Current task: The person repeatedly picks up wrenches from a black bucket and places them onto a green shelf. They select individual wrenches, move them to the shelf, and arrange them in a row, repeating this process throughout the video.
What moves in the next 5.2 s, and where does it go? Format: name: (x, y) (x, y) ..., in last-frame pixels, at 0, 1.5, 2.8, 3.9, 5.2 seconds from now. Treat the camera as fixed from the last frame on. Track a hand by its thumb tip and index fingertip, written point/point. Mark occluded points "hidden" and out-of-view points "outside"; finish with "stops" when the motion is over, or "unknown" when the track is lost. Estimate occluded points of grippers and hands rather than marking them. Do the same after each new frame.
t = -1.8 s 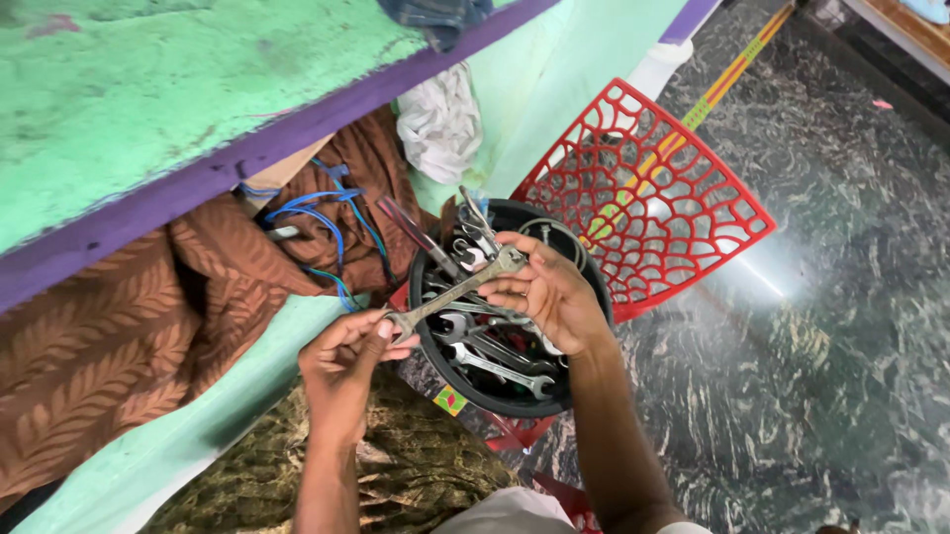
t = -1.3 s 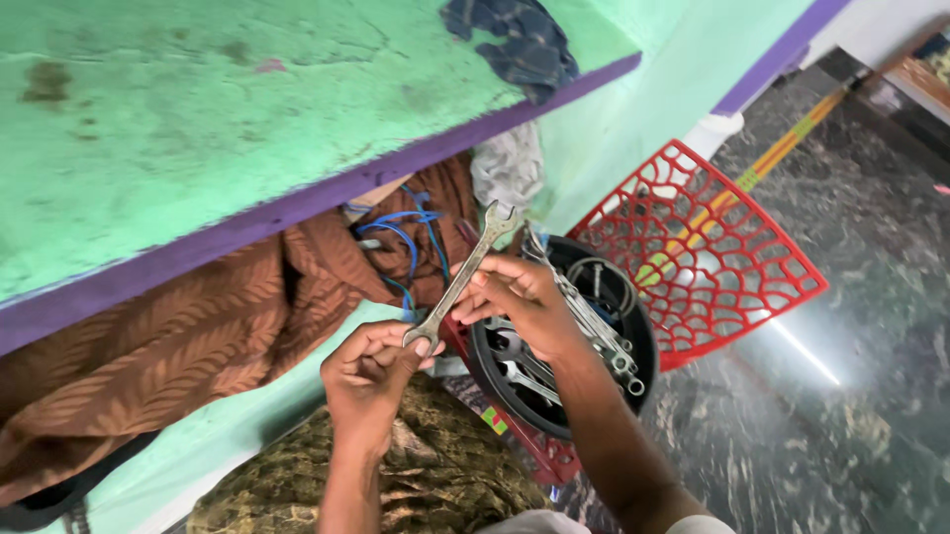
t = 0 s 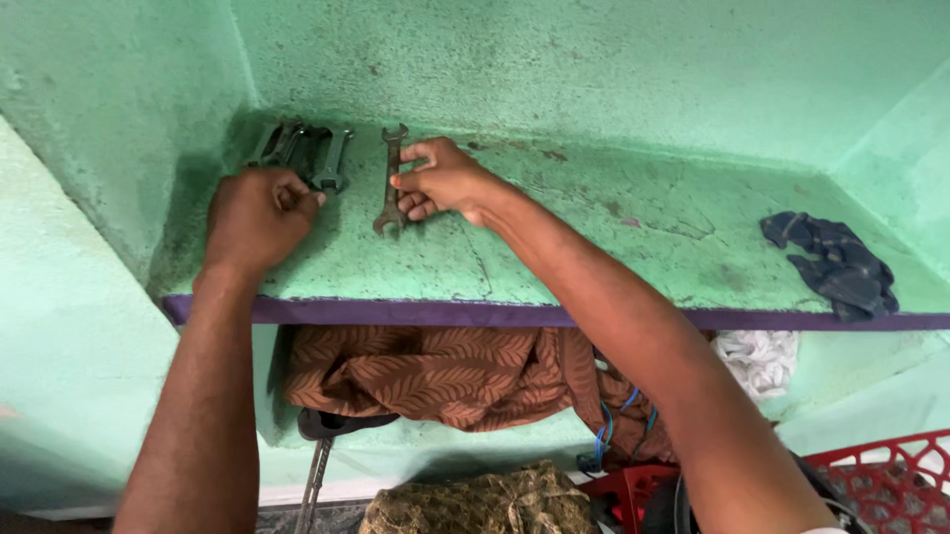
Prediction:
tarnished open-end wrench: (392, 181) (357, 169) (374, 172) stops
dull silver open-end wrench: hidden hidden hidden (788, 514) (730, 498)
left hand: (317, 200)/(303, 204) (337, 219)/(328, 206) (391, 299)/(390, 272) (654, 509)/(667, 490) (689, 502)/(687, 492)
right hand: (393, 180)/(395, 164) (369, 157)/(375, 161) (403, 268)/(404, 246) (684, 519)/(679, 503) outside/(731, 526)

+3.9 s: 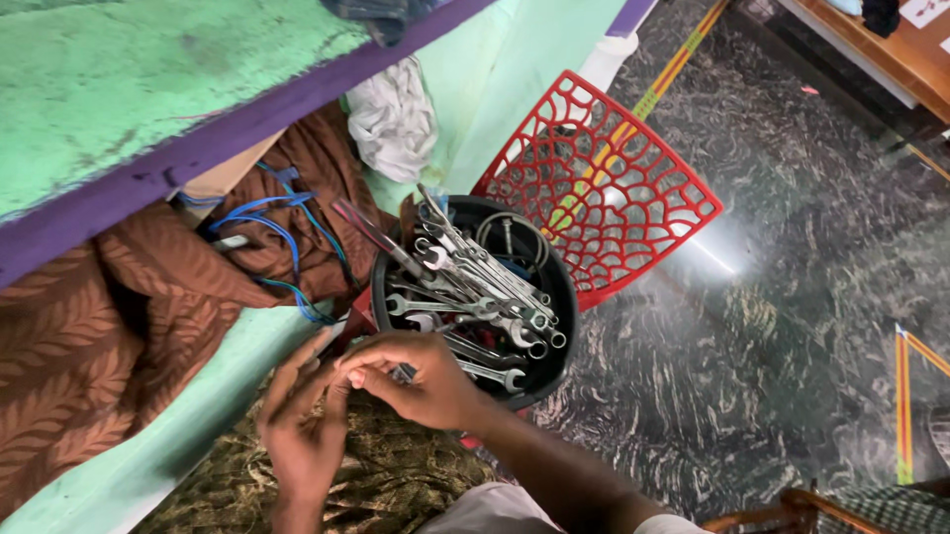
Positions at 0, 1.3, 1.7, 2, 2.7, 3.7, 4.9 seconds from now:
dull silver open-end wrench: (433, 291) (417, 293) (427, 291) (427, 307) (407, 307) (8, 375) outside
left hand: (340, 378)/(337, 353) (388, 325)/(387, 314) (387, 325)/(374, 306) (394, 333)/(366, 287) (372, 341)/(337, 300) (206, 454)/(66, 434) unknown
right hand: (354, 376)/(342, 364) (436, 322)/(440, 305) (450, 302)/(449, 287) (455, 309)/(450, 286) (453, 307)/(442, 254) (114, 338)/(78, 295) outside

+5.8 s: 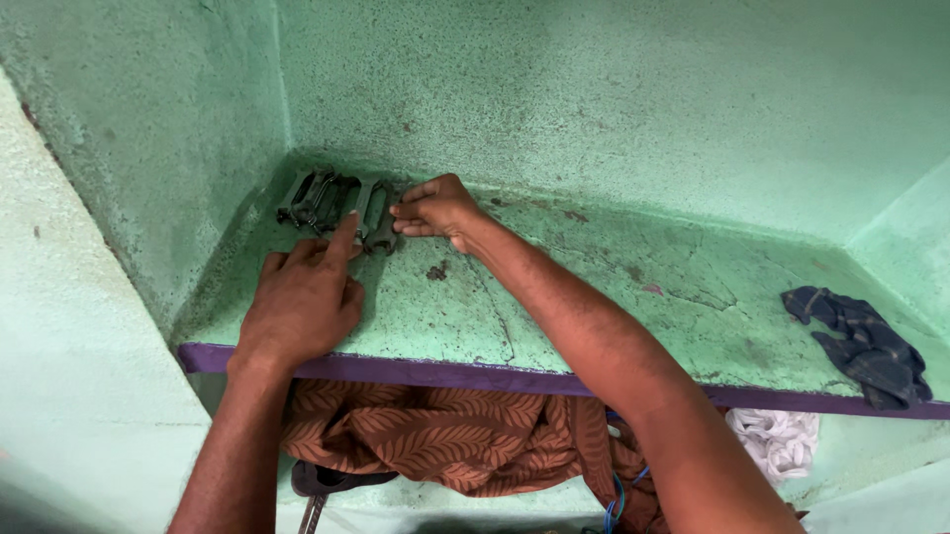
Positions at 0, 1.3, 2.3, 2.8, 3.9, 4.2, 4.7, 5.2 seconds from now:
dull silver open-end wrench: (389, 217) (382, 221) (380, 222) (379, 222) (407, 246) stops
left hand: (350, 290)/(344, 213) (349, 289)/(354, 250) (351, 292)/(354, 252) (351, 294)/(352, 254) (376, 349)/(370, 333) (482, 433)/(453, 394) outside outside
right hand: (395, 208)/(404, 203) (402, 223)/(401, 210) (395, 237)/(395, 216) (393, 239)/(393, 218) (482, 401)/(486, 351) (576, 503)/(585, 457) outside outside

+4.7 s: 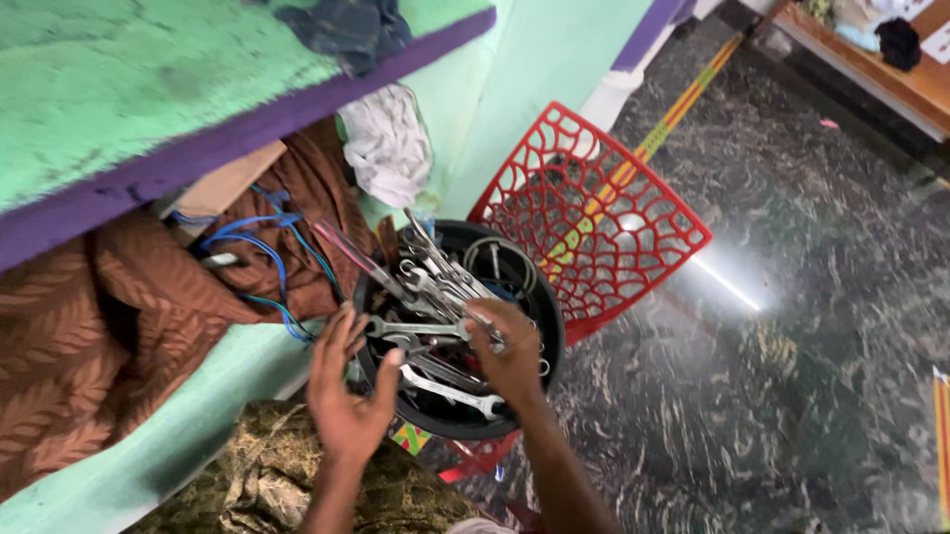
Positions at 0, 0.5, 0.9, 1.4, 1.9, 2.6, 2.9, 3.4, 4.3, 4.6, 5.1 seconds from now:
shiny silver open-end wrench: (419, 329) (419, 329) (419, 329) (419, 329) (422, 319) (428, 305) (438, 308) (432, 281) (26, 273) outside outside
left hand: (393, 353)/(347, 313) (380, 334)/(372, 299) (377, 345)/(376, 303) (324, 352)/(339, 309) (372, 332)/(379, 320) (375, 338)/(367, 320) (393, 339)/(359, 297) (390, 344)/(361, 313) outside unknown
right hand: (470, 325)/(473, 308) (531, 286)/(534, 275) (536, 282)/(537, 271) (501, 305)/(498, 294) (461, 337)/(456, 306) (466, 321)/(461, 293) (486, 316)/(487, 286) (474, 265)/(474, 248) (60, 264)/(25, 226) outside outside

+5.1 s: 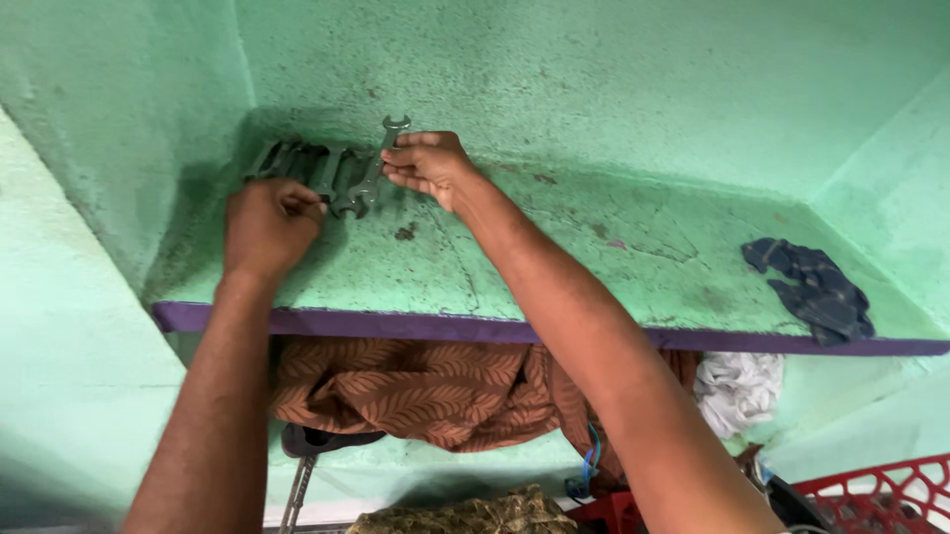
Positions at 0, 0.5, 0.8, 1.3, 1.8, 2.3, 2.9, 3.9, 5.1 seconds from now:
shiny silver open-end wrench: (374, 168) (352, 174) stops
left hand: (318, 206)/(311, 198) (330, 217)/(323, 203) (331, 219)/(324, 205) (336, 221)/(325, 206) (337, 219)/(324, 207) (335, 220)/(322, 207) (332, 214)/(319, 203) (331, 208)/(320, 198) (374, 303)/(366, 283)
right hand: (387, 154)/(393, 143) (365, 164)/(373, 154) (363, 168)/(370, 160) (360, 171)/(366, 167) (359, 170)/(363, 166) (362, 167)/(365, 163) (359, 173)/(361, 169) (353, 178)/(357, 168) (435, 313)/(443, 267)

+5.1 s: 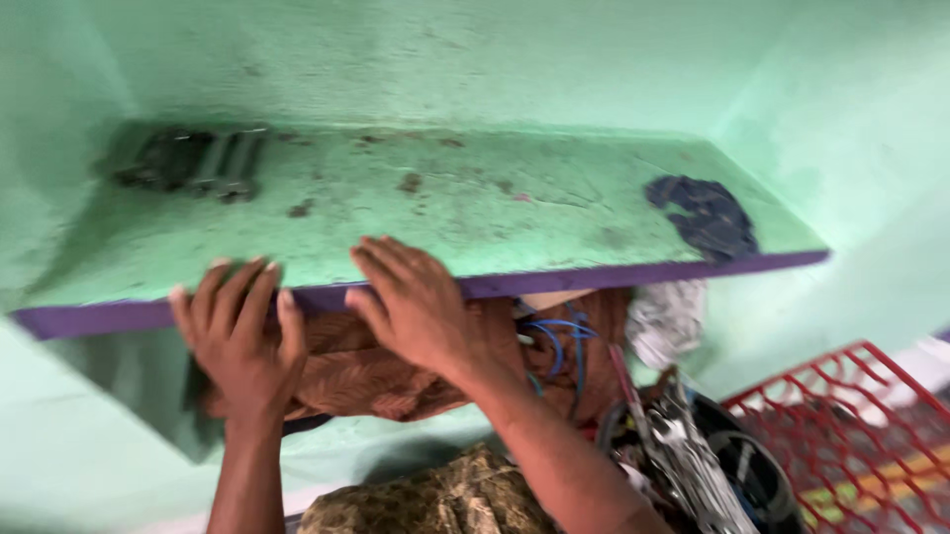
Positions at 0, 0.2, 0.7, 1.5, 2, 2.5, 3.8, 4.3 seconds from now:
large grey steel wrench: hidden hidden hidden (682, 461) (682, 461) (674, 454) (668, 452) (671, 444)
left hand: (288, 293)/(275, 273) (361, 347)/(333, 314) (583, 441)/(578, 401) (633, 457)/(642, 441) (638, 461)/(643, 441) (638, 466)/(636, 444) (639, 460)/(637, 433) (641, 460)/(639, 436)
right hand: (355, 294)/(357, 247) (425, 360)/(429, 302) (680, 444)/(681, 430) (746, 492)/(750, 481) (776, 497)/(781, 486) (695, 501)/(707, 501) (681, 489)/(693, 480) (686, 507)/(692, 469)

